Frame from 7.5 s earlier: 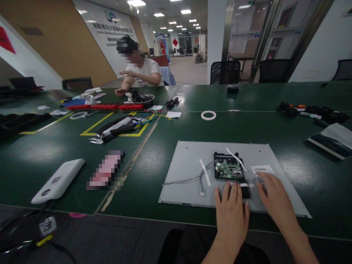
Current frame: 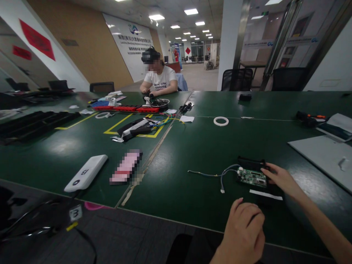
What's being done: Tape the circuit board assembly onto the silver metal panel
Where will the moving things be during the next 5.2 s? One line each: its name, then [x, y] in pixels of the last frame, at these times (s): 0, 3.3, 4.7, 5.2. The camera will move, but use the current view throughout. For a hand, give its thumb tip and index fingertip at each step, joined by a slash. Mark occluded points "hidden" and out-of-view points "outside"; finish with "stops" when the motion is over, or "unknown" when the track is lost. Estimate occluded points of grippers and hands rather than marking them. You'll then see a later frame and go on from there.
circuit board assembly in black bracket: [252, 178] [243, 184] stops
white tape strip: [266, 194] [254, 202] stops
white tape strip: [343, 164] [296, 149] [219, 212] [219, 212]
left hand: [260, 229]/[268, 221] [239, 195]/[237, 177] stops
right hand: [263, 169]/[262, 165] [313, 149]/[306, 143] unknown

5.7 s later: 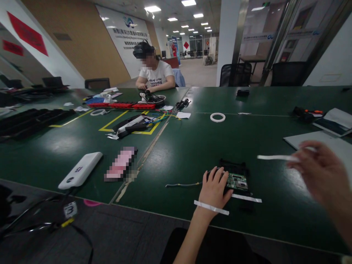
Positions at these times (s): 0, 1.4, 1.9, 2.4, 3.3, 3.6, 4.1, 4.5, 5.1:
silver metal panel: [328, 147] hidden hidden [306, 171] [254, 183] [250, 182] stops
circuit board assembly in black bracket: [235, 181] [235, 181] [235, 177] [220, 165] [226, 167] [233, 170] [239, 172] stops
white tape strip: [246, 198] [246, 198] [246, 195] [235, 183] [239, 183] [245, 185] stops
white tape strip: [211, 208] [210, 187] [208, 180] [181, 178] [190, 175] [203, 175] [212, 176] [207, 179] [211, 183]
white tape strip: [278, 158] [212, 178] [211, 172] [188, 167] [196, 166] [207, 166] [215, 169] [211, 172] [213, 175]
left hand: [232, 191]/[230, 173] [232, 195]/[232, 161] [232, 190]/[230, 154] [217, 180]/[210, 139] [223, 180]/[217, 143] [231, 183]/[226, 148] [237, 185]/[232, 152] [231, 185]/[227, 153] [235, 185]/[228, 158]

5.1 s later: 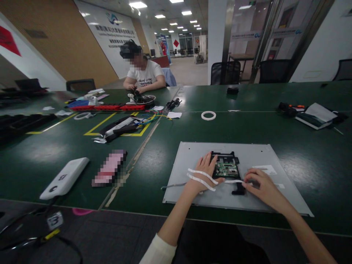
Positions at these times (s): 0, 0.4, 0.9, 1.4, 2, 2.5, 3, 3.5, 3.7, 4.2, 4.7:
white tape strip: [235, 181] [237, 179] [236, 182] [224, 192] [231, 172] [220, 178] [161, 172] hidden hidden hidden hidden
white tape strip: [201, 181] [201, 181] [202, 181] [201, 180] [190, 185] [187, 205] [128, 209] [126, 162] [126, 159] [130, 160] [132, 162]
white tape strip: [203, 174] [204, 174] [204, 174] [204, 174] [195, 175] [193, 191] [132, 194] [125, 154] [124, 153] [128, 154] [129, 155]
left hand: [224, 181]/[217, 156] [224, 181]/[217, 157] [224, 181]/[221, 157] [223, 181]/[222, 161] [213, 178]/[217, 151] [215, 183]/[217, 185] [153, 174]/[157, 174] [134, 150]/[133, 151] [136, 151]/[132, 150] [139, 150]/[136, 153] [139, 148]/[137, 150]
right hand: [245, 183]/[245, 183] [247, 185]/[246, 181] [248, 178]/[246, 177] [231, 188]/[225, 184] [247, 172]/[244, 169] [226, 180]/[222, 178] [168, 168]/[165, 170] [188, 196]/[182, 197] [196, 199]/[189, 200] [205, 200]/[198, 201] [206, 199]/[200, 201]

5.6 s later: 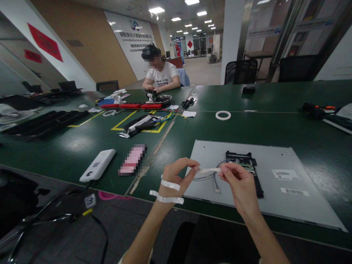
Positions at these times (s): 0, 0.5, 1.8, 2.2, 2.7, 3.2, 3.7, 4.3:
white tape strip: [208, 170] [214, 170] [218, 172] hidden hidden hidden hidden [152, 146]
white tape strip: [167, 199] [188, 201] [190, 201] [167, 170] [153, 154] [152, 152] [151, 153] [196, 175]
white tape strip: [171, 185] [191, 188] [194, 191] [168, 162] [153, 148] [151, 146] [150, 146] [199, 163]
left hand: [197, 167]/[199, 168] [214, 169]/[215, 163] [219, 176]/[221, 171] [182, 151]/[183, 151] [160, 144]/[158, 137] [158, 139]/[156, 143] [159, 139]/[157, 143] [215, 156]/[211, 161]
right hand: [223, 168]/[222, 166] [218, 171]/[219, 169] [220, 177]/[218, 173] [226, 180]/[220, 177] [227, 188]/[219, 189] [227, 188]/[219, 189] [225, 188]/[217, 188] [218, 171]/[217, 167]

